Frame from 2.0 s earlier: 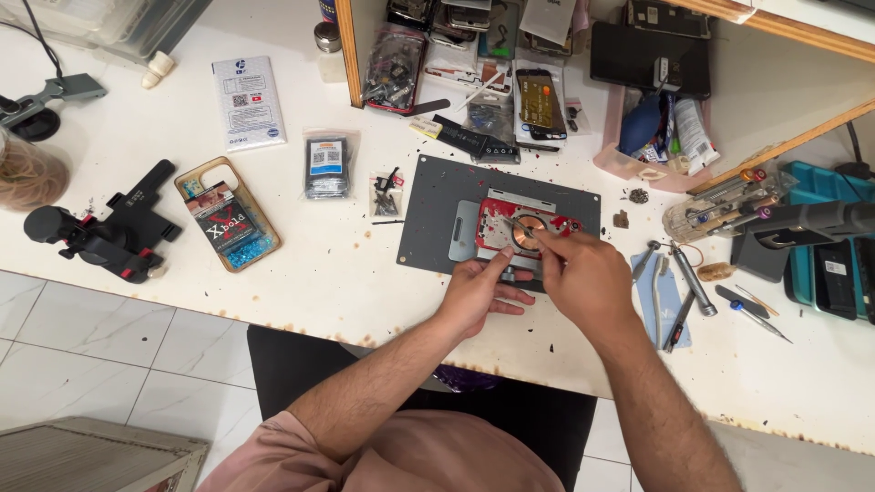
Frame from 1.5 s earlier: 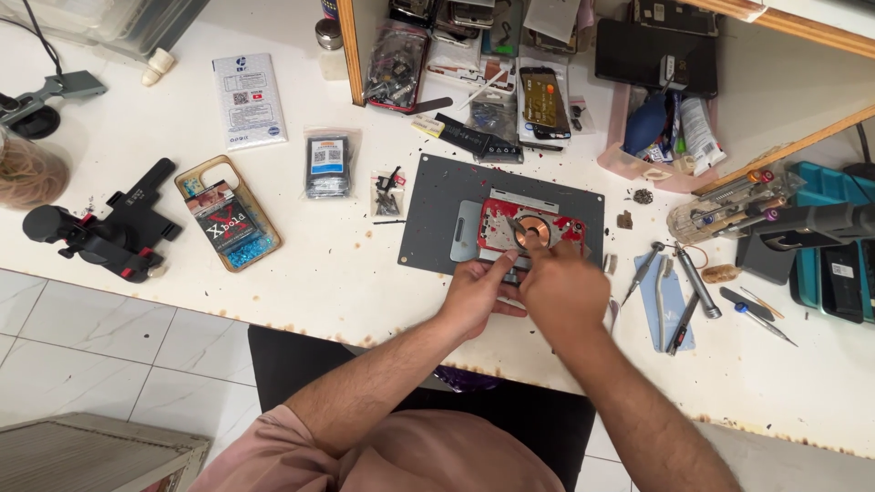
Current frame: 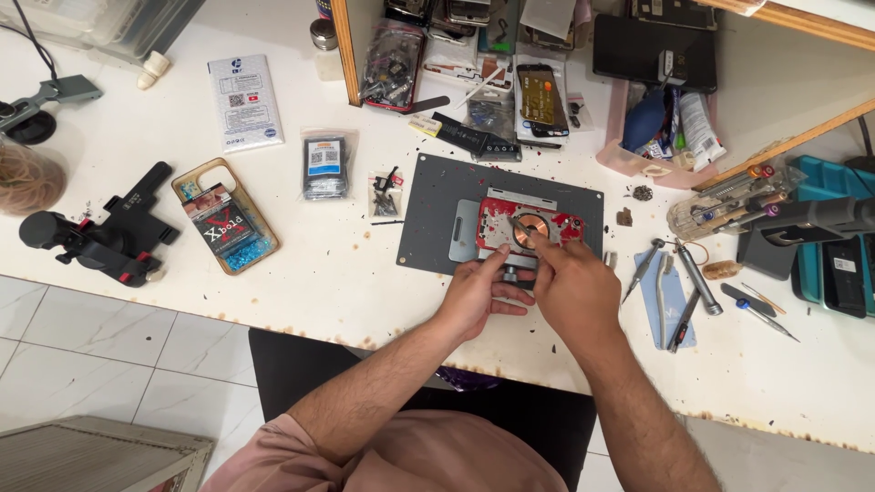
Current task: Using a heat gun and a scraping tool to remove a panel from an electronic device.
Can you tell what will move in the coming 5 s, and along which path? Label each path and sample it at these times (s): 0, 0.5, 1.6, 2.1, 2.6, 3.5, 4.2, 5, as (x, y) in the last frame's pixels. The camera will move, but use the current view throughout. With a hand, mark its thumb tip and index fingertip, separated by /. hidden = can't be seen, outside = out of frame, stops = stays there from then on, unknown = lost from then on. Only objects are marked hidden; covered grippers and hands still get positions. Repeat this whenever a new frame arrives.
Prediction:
metal scraping knife: (526, 231) (521, 231) (527, 232) (524, 232) (523, 232) (521, 229) (556, 240) (554, 253)
left hand: (510, 245)/(520, 270) (512, 249)/(518, 273) (509, 248)/(523, 271) (507, 247)/(519, 271) (508, 250)/(521, 272) (512, 247)/(520, 270) (523, 339)/(515, 331) outside
right hand: (547, 260)/(534, 239) (537, 265)/(524, 233) (547, 258)/(536, 237) (541, 258)/(530, 239) (540, 262)/(525, 236) (536, 260)/(523, 230) (560, 253)/(551, 229) (552, 259)/(548, 238)

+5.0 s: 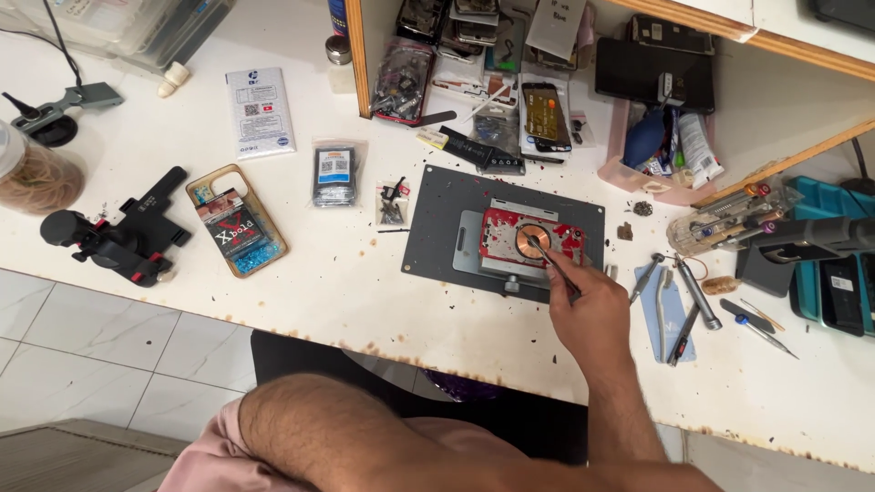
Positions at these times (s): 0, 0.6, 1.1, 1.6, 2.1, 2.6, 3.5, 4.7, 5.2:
metal scraping knife: (555, 267) (553, 264) (561, 263) (558, 255) (546, 256) (524, 245) (521, 242) (527, 245) (529, 247)
left hand: outside (481, 255)/(494, 257) (477, 262)/(486, 260) outside (481, 283)/(484, 293) (497, 256)/(491, 266) (511, 258)/(506, 274) stops
right hand: (554, 273)/(549, 252) (550, 273)/(546, 253) (561, 270)/(557, 247) (557, 261)/(556, 244) (546, 264)/(541, 246) (536, 261)/(529, 247) (541, 265)/(528, 247) (540, 269)/(530, 250) (536, 262)/(533, 249)

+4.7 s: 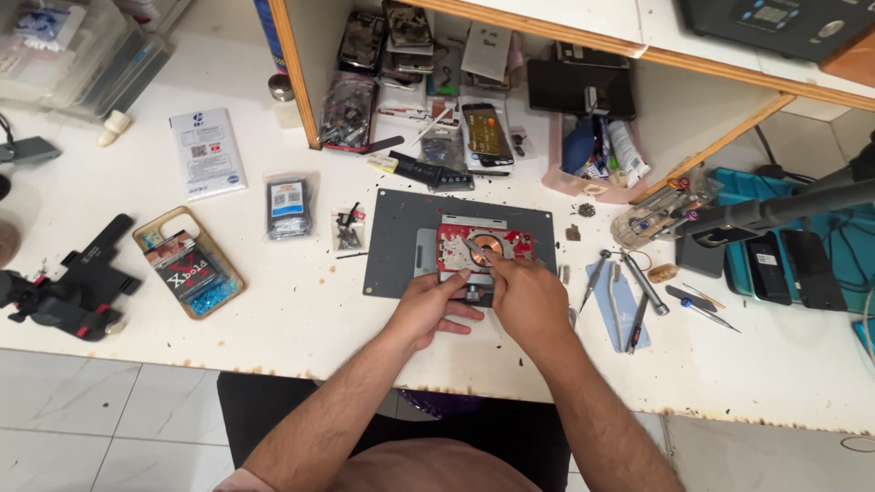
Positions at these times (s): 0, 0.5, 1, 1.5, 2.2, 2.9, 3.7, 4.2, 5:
right hand: (497, 274)/(487, 258) (492, 268)/(488, 257) (507, 260)/(498, 244) (496, 271)/(481, 256) stops

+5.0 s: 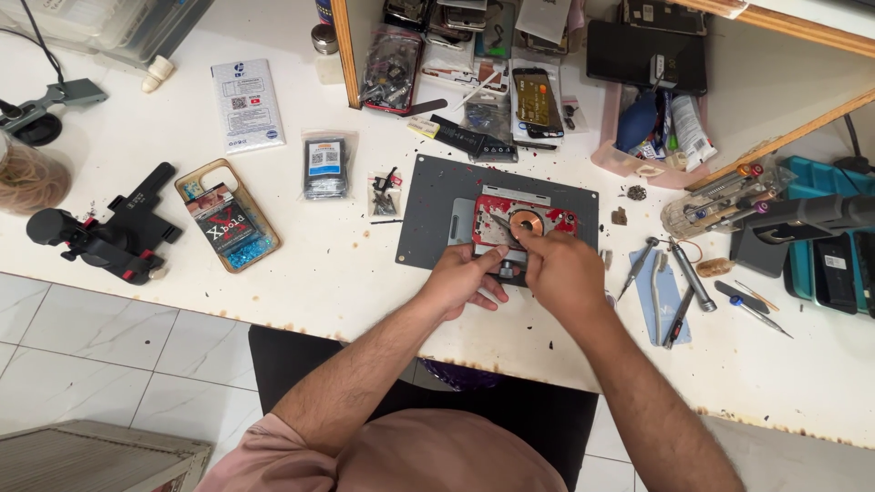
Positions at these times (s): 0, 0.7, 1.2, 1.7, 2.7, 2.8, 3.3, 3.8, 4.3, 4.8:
metal scraping knife: (509, 230) (522, 224) (520, 223) (523, 224) (534, 220) (531, 219) (608, 275) (593, 296) (584, 282) (598, 292)
left hand: (506, 246)/(503, 261) (506, 243)/(502, 259) (507, 244)/(500, 260) (504, 243)/(501, 259) (503, 243)/(499, 257) (504, 243)/(499, 258) (429, 278)/(429, 295) (396, 295)/(385, 279) (392, 291)/(380, 272) (394, 293)/(379, 270)
right hand: (537, 252)/(516, 234) (549, 247)/(535, 229) (545, 253)/(530, 233) (553, 245)/(535, 229) (552, 233)/(542, 218) (549, 234)/(541, 217) (612, 293)/(618, 283) (596, 314)/(597, 301) (585, 301)/(588, 290) (581, 310)/(593, 293)

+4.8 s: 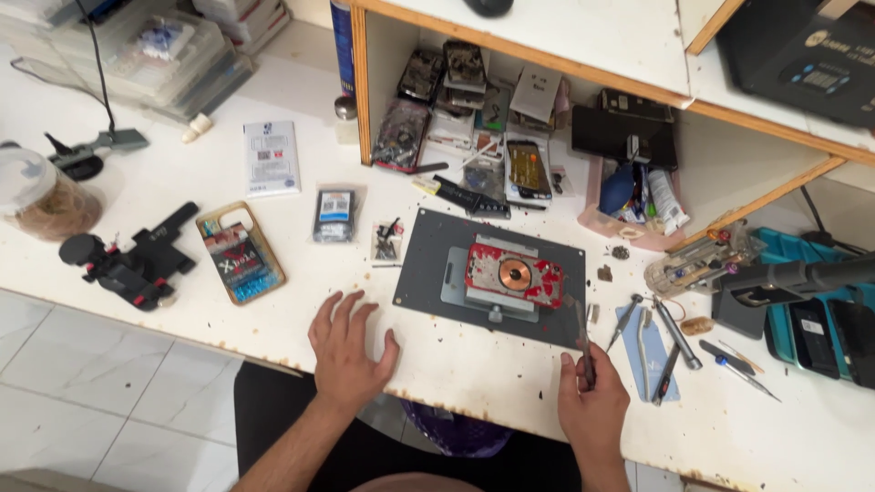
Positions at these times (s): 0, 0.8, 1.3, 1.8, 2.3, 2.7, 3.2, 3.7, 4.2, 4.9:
metal scraping knife: (584, 342) (591, 342) (551, 227) (565, 164) (595, 158) (594, 179) (533, 212) (543, 224) (563, 262) (534, 296)
red phone with exposed copper coil: (514, 275) (514, 275) (514, 275) (514, 275) (514, 275) (514, 275) (514, 275) (515, 280) (500, 289) (488, 294)
left hand: (388, 332)/(376, 307) (383, 331)/(388, 315) (504, 356)/(472, 363) (450, 150)/(445, 149) (483, 149)/(479, 154) (475, 155)/(470, 157) (469, 286)/(444, 300) (503, 314)/(493, 317) (472, 282)/(461, 286) (461, 282)/(451, 265)
right hand: (568, 358)/(579, 343) (587, 358)/(580, 351) (551, 240)/(556, 237) (584, 179)/(588, 178) (589, 195)/(587, 191) (599, 203)/(601, 199) (529, 235)/(544, 243) (531, 253)/(552, 258) (526, 287)/(554, 296) (548, 317)/(539, 297)

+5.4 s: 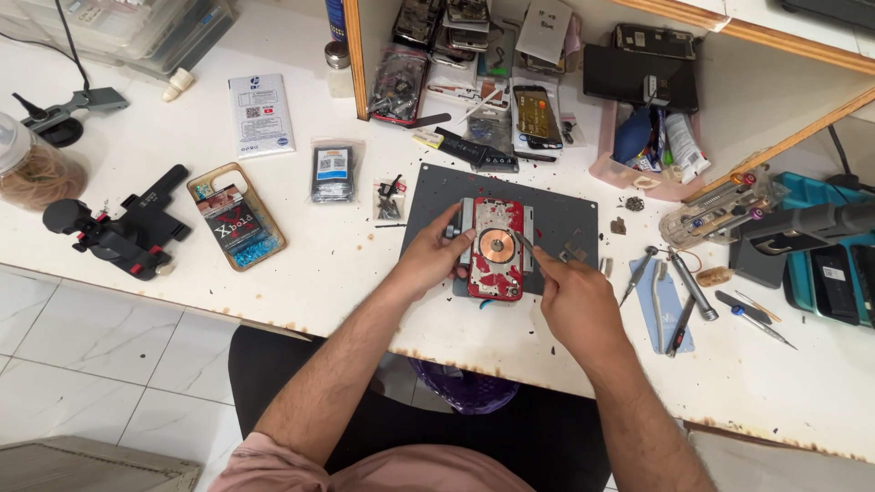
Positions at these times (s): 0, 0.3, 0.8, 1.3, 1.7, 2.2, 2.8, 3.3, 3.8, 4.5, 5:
left hand: (471, 233)/(459, 212) (472, 234)/(461, 211) (471, 232)/(463, 221) (472, 235)/(467, 226) (473, 233)/(464, 224) (474, 235)/(462, 222) (472, 229)/(460, 217) (458, 230)/(436, 218) (467, 235)/(455, 227) (473, 219)/(464, 216) (474, 220)/(465, 208)

